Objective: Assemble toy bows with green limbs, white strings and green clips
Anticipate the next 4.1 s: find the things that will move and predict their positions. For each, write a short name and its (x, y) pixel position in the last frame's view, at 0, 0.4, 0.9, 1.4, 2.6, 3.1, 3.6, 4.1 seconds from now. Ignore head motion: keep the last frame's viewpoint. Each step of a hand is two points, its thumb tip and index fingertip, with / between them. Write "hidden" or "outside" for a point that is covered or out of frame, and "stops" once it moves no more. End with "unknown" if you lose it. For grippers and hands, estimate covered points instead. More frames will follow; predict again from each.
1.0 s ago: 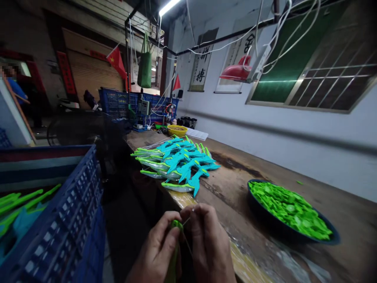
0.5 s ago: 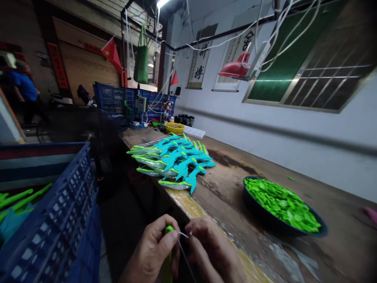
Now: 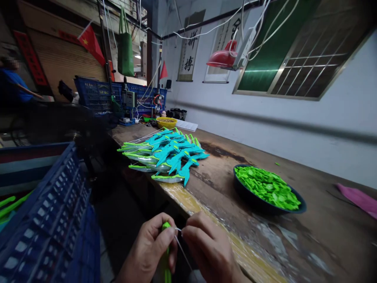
teal and green toy bow: (167, 271) (173, 279) (176, 274) (175, 269) (181, 274) (180, 274) (179, 277) (180, 282)
white string: (184, 253) (189, 257) (192, 254) (191, 254) (197, 259) (196, 261) (193, 258) (189, 253)
left hand: (175, 224)/(176, 235) (181, 227)/(182, 238) (184, 227)/(184, 237) (183, 228)/(184, 237) (191, 235)/(191, 245) (190, 231)/(188, 235) (192, 232)/(188, 246) (188, 234)/(185, 247)
right hand: (187, 235)/(181, 240) (187, 244)/(179, 243) (193, 239)/(186, 239) (194, 224)/(192, 231) (191, 234)/(194, 239) (198, 241)/(192, 247) (193, 233)/(193, 239) (195, 244)/(190, 247)

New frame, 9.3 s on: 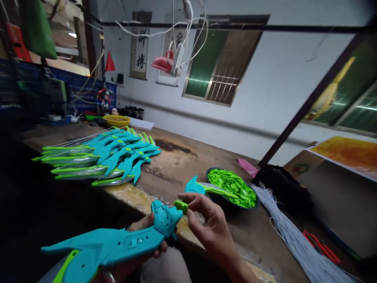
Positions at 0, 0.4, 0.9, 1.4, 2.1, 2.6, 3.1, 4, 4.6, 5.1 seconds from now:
teal and green toy bow: (162, 224) (149, 259) (155, 275) outside outside (149, 209) (143, 167) (176, 215) (175, 226) (175, 229)
green plastic clip: (181, 206) (159, 242) (160, 262) (162, 277) outside (155, 208) (147, 163) hidden hidden hidden
green plastic clip: hidden hidden hidden hidden hidden hidden hidden (204, 197) (192, 214) (180, 232)
left hand: (157, 212)/(165, 222) (148, 241)/(168, 248) (149, 261)/(169, 263) (156, 268)/(172, 274) outside unknown
right hand: (184, 211)/(188, 216) (153, 264)/(145, 262) (160, 264)/(162, 266) (164, 267)/(162, 272) outside/(162, 282) (244, 210)/(244, 211) (224, 191)/(225, 189) (203, 197)/(207, 198) (185, 235)/(180, 242) (187, 232)/(183, 231)

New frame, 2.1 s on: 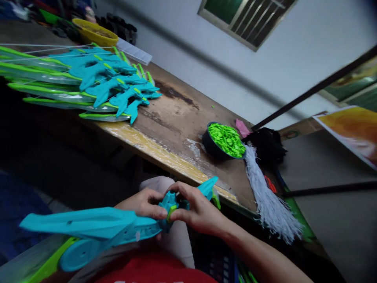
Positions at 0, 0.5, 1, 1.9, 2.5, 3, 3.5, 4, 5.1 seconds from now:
teal and green toy bow: (165, 212) (150, 147) (141, 104) (178, 155) (176, 163) (176, 165) (175, 168) (175, 170) (158, 198)
green plastic clip: (171, 212) (156, 147) (145, 100) hidden hidden hidden hidden hidden hidden
green plastic clip: hidden hidden hidden (209, 142) (195, 155) (182, 167) (181, 171) (182, 173) hidden
right hand: (164, 218)/(163, 198) (235, 158)/(234, 159) (217, 143)/(218, 142) (207, 143)/(211, 144) (186, 170)/(181, 174) (189, 168)/(186, 167) (186, 169)/(181, 171) (186, 172)/(185, 160) (204, 214)/(209, 207)

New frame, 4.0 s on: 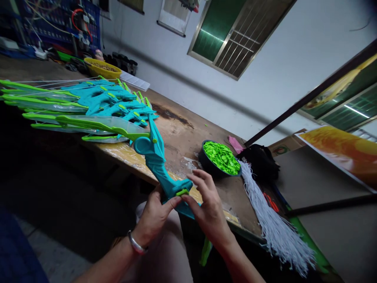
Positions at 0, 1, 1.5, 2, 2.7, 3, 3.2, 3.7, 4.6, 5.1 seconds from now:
teal and green toy bow: (176, 190) (159, 221) (172, 236) (188, 253) (214, 265) (224, 269) (225, 272) (227, 262) (219, 265) (217, 267)
white string: hidden hidden hidden (245, 220) (207, 213) (223, 234) (245, 235) (271, 251) (249, 242) (250, 242)
right hand: (186, 192)/(185, 179) (207, 239)/(212, 231) (257, 216)/(261, 217) (247, 222)/(247, 234) (217, 214)/(205, 209) (228, 188)/(218, 186) (270, 196)/(256, 193) (301, 273)/(284, 257) (262, 252)/(257, 248) (262, 251)/(257, 247)

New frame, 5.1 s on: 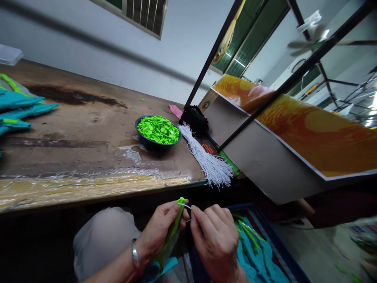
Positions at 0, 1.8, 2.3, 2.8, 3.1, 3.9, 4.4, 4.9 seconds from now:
teal and green toy bow: (164, 253) hidden outside outside hidden hidden hidden hidden
white string: (186, 206) outside outside outside outside hidden hidden hidden

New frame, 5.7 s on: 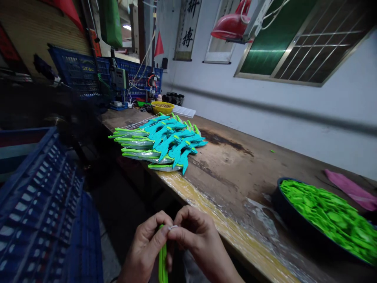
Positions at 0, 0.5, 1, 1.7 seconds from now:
teal and green toy bow: (163, 266) (162, 268) (164, 272) (163, 274)
right hand: (166, 229)/(177, 230) (174, 232)/(176, 242) (178, 228)/(181, 235) (183, 229)/(178, 238)

